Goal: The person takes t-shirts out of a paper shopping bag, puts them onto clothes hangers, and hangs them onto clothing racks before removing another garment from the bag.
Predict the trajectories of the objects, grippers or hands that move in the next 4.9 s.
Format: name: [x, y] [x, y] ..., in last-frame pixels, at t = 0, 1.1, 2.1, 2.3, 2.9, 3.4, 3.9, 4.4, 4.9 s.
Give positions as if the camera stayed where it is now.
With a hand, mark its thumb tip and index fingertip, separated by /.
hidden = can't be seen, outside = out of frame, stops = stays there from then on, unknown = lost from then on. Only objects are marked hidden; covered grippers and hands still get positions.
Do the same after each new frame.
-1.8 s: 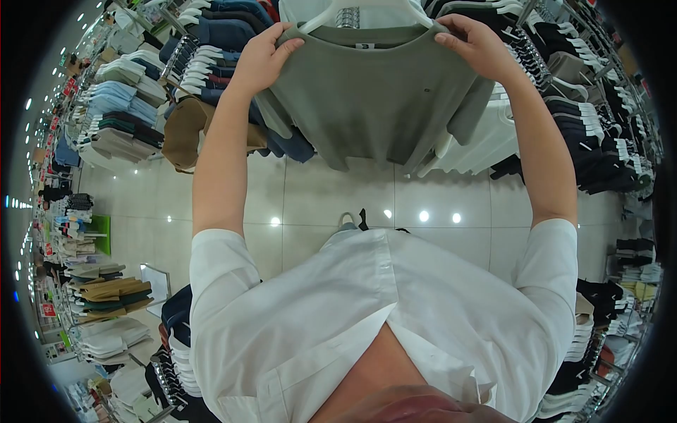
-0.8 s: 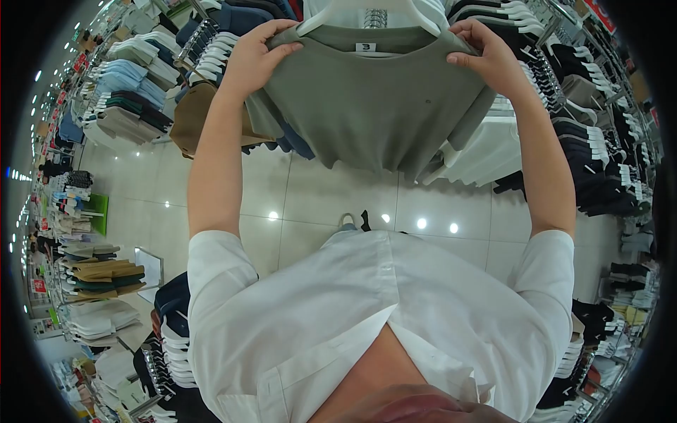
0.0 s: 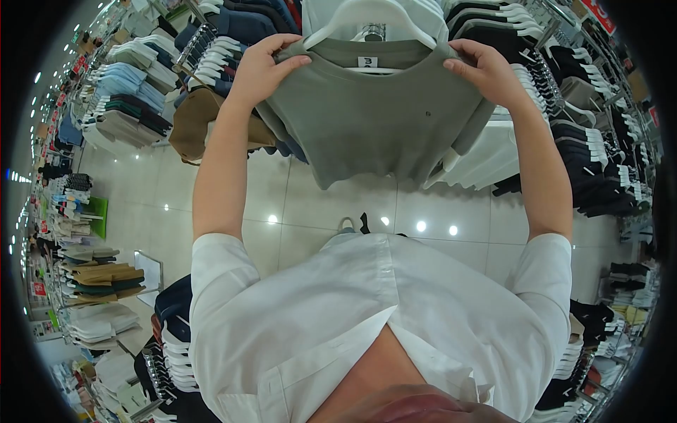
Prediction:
olive green long-sleeve t-shirt: [370, 116] [337, 88] [336, 84] [339, 90] [363, 89] [363, 77] [329, 138] [314, 201] [300, 207]
white clothes hanger: [370, 15] [292, 12] [299, 17] [277, 27] [326, 1] [357, 4] [316, 31] [334, 156] [345, 161]
left hand: [308, 60]/[301, 42] [334, 165]/[320, 140] [352, 174]/[347, 161] [377, 186]/[377, 175] [403, 215]/[396, 194] [342, 187]/[335, 178] [305, 146]/[315, 140] [343, 152]/[356, 138] [354, 181]/[358, 165]
right hand: [444, 65]/[444, 48] outside [419, 3]/outside [396, 5]/[394, 2] outside [448, 11]/[446, 8] [433, 96]/[427, 83] [397, 175]/[390, 161] [397, 184]/[392, 174]

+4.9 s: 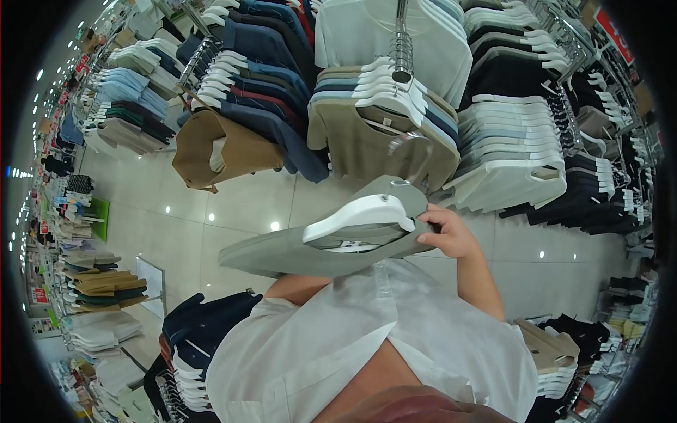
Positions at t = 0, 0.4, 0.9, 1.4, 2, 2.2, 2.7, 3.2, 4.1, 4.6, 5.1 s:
olive green long-sleeve t-shirt: [317, 257] [376, 185] [496, 118] [483, 77] [445, 71] [443, 74] [439, 78] [423, 85] [419, 83] [337, 65] [337, 65]
white clothes hanger: [365, 213] [458, 175] [552, 113] [469, 39] [423, 40] [423, 41] [416, 48] [396, 55] [400, 59] [395, 56] [395, 56]
left hand: [372, 229]/[376, 211] [371, 207]/[376, 190] [375, 133]/[369, 99] [398, 106]/[395, 68] [406, 101]/[401, 64] [406, 101]/[401, 64] [406, 104]/[401, 65] [407, 106]/[400, 64] [406, 112]/[400, 63] [396, 159]/[383, 109] [407, 214]/[409, 166]
right hand: [417, 241]/[413, 228] [488, 226]/[490, 208] [567, 198]/[569, 191] [514, 92]/[517, 83] [467, 68]/[467, 59] [465, 72]/[465, 65] [455, 77]/[455, 72] [431, 83]/[433, 77] [434, 83]/[436, 74] [449, 112]/[459, 102] [402, 209]/[402, 173]

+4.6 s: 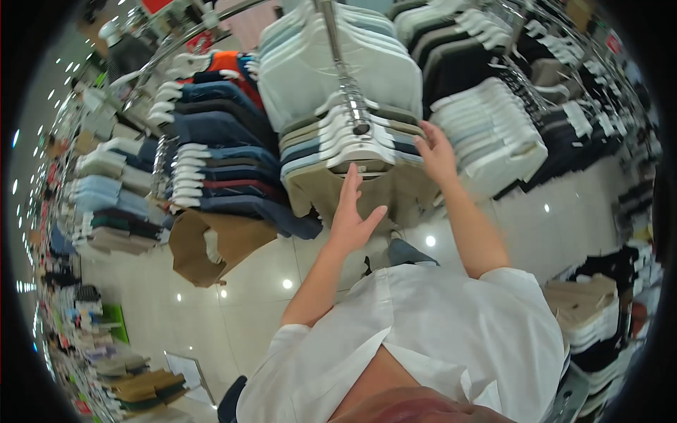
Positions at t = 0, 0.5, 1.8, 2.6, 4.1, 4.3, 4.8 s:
cream white t-shirt: [212, 246] [212, 246] [212, 246] [212, 246] [248, 228] [257, 226] [246, 231]
left hand: [383, 211]/[354, 166] [410, 258]/[397, 212] [244, 335]/[222, 299] [181, 299]/[171, 281] [205, 289]/[206, 278] stops
right hand: [416, 138]/[421, 123] [405, 257]/[393, 220] [244, 335]/[224, 295] [182, 299]/[175, 281] [225, 242]/[225, 228] [234, 238]/[232, 228] [229, 238]/[229, 223]

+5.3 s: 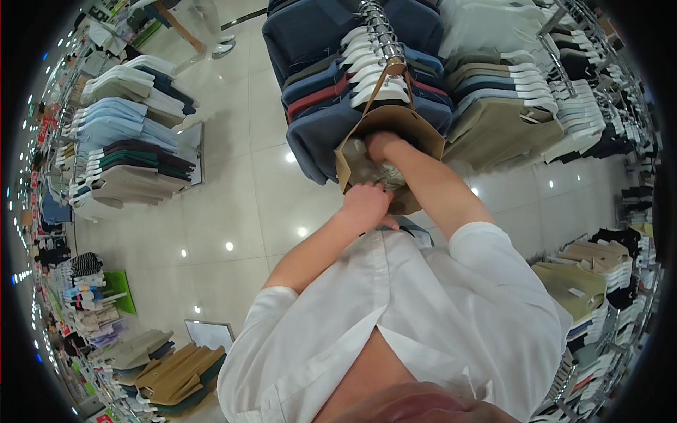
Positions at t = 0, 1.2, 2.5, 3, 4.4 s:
cream white t-shirt: [381, 169] [385, 155] [590, 196] [589, 215] [602, 170]
left hand: [393, 221]/[385, 200] [355, 171]/[390, 149] [584, 239]/[588, 184] [594, 234]/[593, 199] [607, 150]/[609, 163]
right hand: [369, 155]/[371, 147] [422, 132]/[393, 111] [573, 232]/[583, 196] [604, 231]/[595, 208] [608, 196]/[611, 197]

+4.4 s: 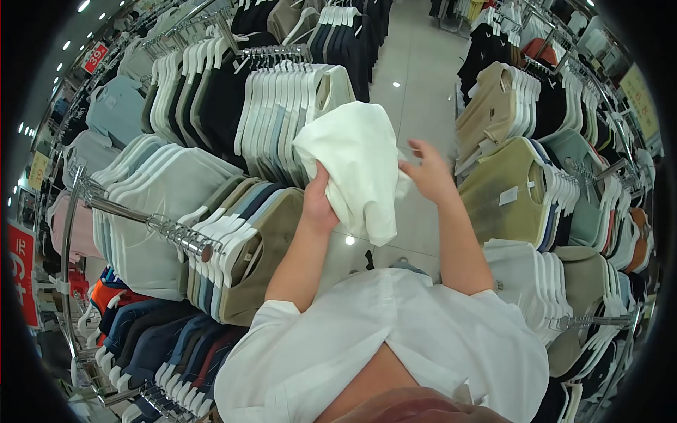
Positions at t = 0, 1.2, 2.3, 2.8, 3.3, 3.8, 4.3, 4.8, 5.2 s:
cream white t-shirt: [354, 167] [411, 110] [382, 90] [348, 83] [332, 78] [332, 73] [343, 80] [350, 83] [355, 88]
white clothes hanger: hidden hidden hidden hidden hidden [274, 40] [256, 74] [254, 68] [266, 47]
left hand: [316, 161]/[346, 147] [412, 118]/[377, 95] [361, 65]/[363, 55] [317, 102]/[316, 94] [315, 106]/[313, 106] [310, 99]/[306, 97] [335, 90]/[321, 90] [343, 92]/[330, 88] [334, 98]/[324, 92]
right hand: [403, 161]/[411, 143] [401, 90]/[388, 96] [394, 87]/[394, 81] [369, 61]/[369, 55] [341, 54]/[337, 49] [347, 53]/[341, 52] [265, 71]/[258, 75] [260, 68]/[254, 70] [275, 45]/[272, 47]

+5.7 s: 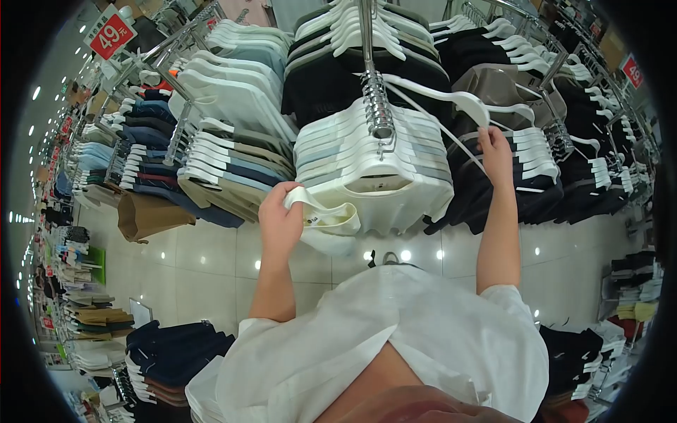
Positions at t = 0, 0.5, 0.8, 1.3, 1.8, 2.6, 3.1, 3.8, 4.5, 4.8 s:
cream white t-shirt: [328, 222] [308, 227] [308, 243] [376, 264] [410, 264] [386, 239] [381, 235] [385, 245] [388, 255] [395, 253]
white clothes hanger: [465, 106] [445, 158] [408, 201] [418, 241] [444, 234] [411, 205] [370, 185] [401, 208] [421, 221] [440, 222]
left hand: [297, 197]/[298, 187] [285, 184]/[287, 177] [283, 188]/[282, 179] [391, 236]/[396, 206] [387, 246]/[399, 225] [331, 218]/[325, 201] [304, 208]/[293, 190] [328, 219]/[319, 202] [358, 233]/[355, 217] [368, 237]/[363, 221]
right hand: [480, 129]/[480, 132] [499, 190]/[482, 184] [463, 207]/[456, 203] [420, 251]/[420, 241] [461, 247]/[445, 241] [455, 252]/[459, 238] [475, 248]/[481, 233] [469, 239]/[471, 217] [457, 243]/[454, 225] [457, 238]/[458, 221]

